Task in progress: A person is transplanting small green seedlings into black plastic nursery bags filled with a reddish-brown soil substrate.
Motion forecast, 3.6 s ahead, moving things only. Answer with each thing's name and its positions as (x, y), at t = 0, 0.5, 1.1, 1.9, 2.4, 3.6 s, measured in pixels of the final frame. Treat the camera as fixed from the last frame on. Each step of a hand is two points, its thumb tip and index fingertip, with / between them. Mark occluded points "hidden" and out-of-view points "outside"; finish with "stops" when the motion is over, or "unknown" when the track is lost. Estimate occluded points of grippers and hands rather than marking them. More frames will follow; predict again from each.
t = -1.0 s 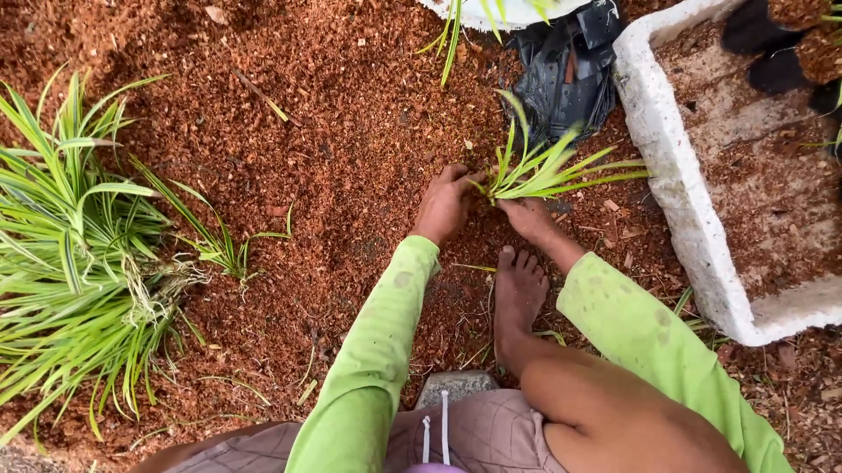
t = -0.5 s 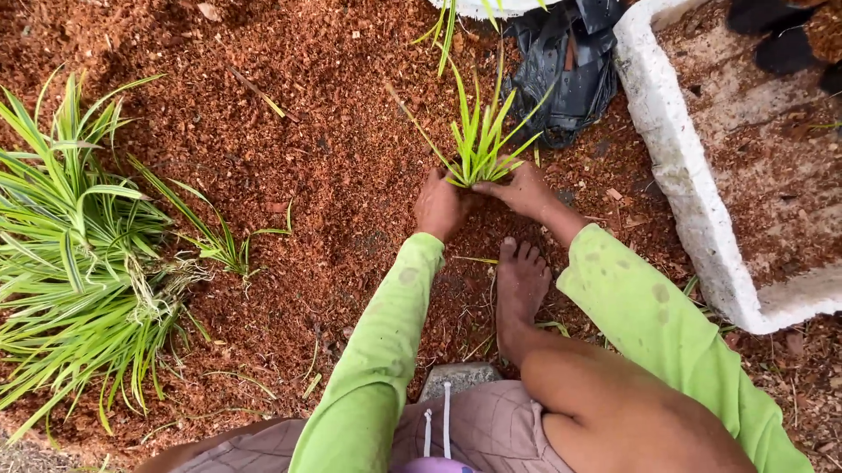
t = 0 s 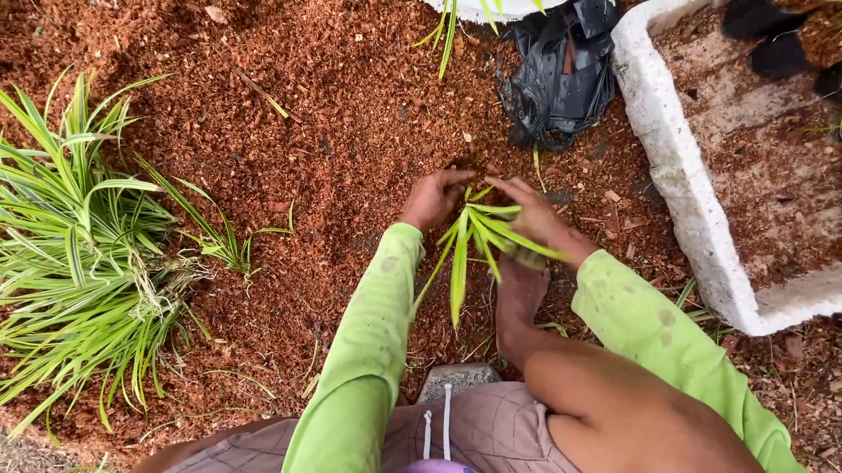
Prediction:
green seedling in small black nursery bag: (471, 219) (478, 187) (497, 180) (493, 172) (499, 167) (479, 171)
left hand: (460, 189)/(472, 173) (437, 249)/(436, 226) (454, 207)/(445, 186) (431, 205)/(439, 190) (469, 228)/(456, 191) (445, 228)/(464, 193)
right hand: (491, 225)/(491, 181) (467, 204)/(473, 170) (461, 185)/(480, 166) (483, 194)/(486, 182) (477, 200)/(477, 193) (473, 191)/(479, 195)

